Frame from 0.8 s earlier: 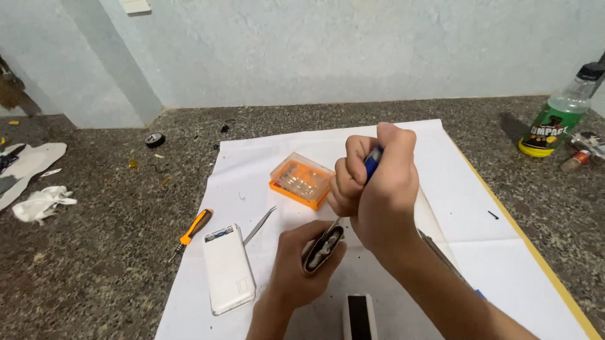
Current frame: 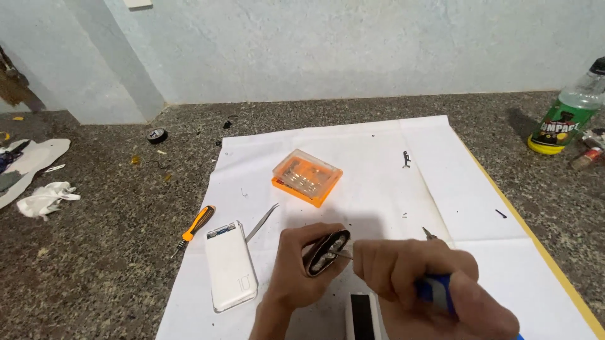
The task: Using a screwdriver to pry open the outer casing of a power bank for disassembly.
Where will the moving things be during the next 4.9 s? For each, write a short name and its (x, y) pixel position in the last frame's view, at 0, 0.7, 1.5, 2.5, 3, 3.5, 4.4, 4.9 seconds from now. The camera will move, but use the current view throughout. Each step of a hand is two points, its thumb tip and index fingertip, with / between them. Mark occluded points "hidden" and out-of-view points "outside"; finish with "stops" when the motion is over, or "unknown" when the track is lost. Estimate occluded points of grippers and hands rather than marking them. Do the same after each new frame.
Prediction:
open-ended pale pink power bank with dark rim: (327, 253) (349, 262) (333, 254) (327, 253) (328, 252) (322, 249) (331, 258) (337, 246)
blue and grey handled screwdriver: (421, 284) (444, 283) (429, 275) (412, 229) (429, 257) (414, 234) (422, 235) (431, 273)
left hand: (348, 257)/(348, 233) (364, 265)/(363, 234) (346, 258)/(342, 235) (337, 266)/(327, 233) (345, 254)/(333, 234) (332, 253)/(324, 231) (342, 261)/(337, 240) (342, 252)/(341, 244)
right hand: (452, 286)/(418, 307) (480, 275)/(441, 274) (389, 274)/(389, 272) (341, 246)/(385, 252) (368, 267)/(363, 283) (334, 245)/(376, 255) (359, 248)/(382, 274) (365, 282)/(358, 297)

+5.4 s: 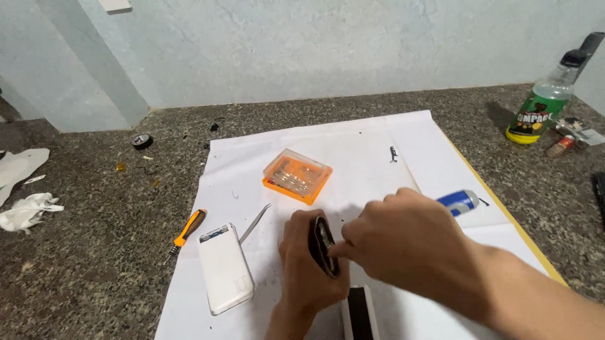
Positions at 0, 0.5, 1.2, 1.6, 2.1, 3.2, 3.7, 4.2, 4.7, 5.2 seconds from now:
open-ended pale pink power bank with dark rim: (324, 246) (338, 250) (306, 247) (308, 253) (304, 252) (327, 235) (322, 237) (323, 249) (331, 247) (331, 248)
blue and grey handled screwdriver: (408, 223) (421, 228) (423, 269) (409, 263) (414, 286) (393, 230) (379, 233) (343, 207) (359, 181) (356, 181)
left hand: (336, 252)/(325, 227) (348, 252)/(339, 224) (336, 243)/(301, 228) (348, 239)/(297, 232) (343, 238)/(291, 240) (350, 235)/(329, 194) (334, 224)/(330, 205) (350, 242)/(356, 236) (357, 247)/(362, 242) (358, 248)/(353, 253)
right hand: (334, 248)/(369, 252) (359, 253)/(382, 261) (384, 271)/(406, 278) (391, 276)/(370, 246) (399, 299)/(378, 275) (385, 242)/(387, 256) (399, 245)/(365, 234) (294, 180)/(336, 226) (329, 188)/(344, 210) (350, 122)/(367, 185)

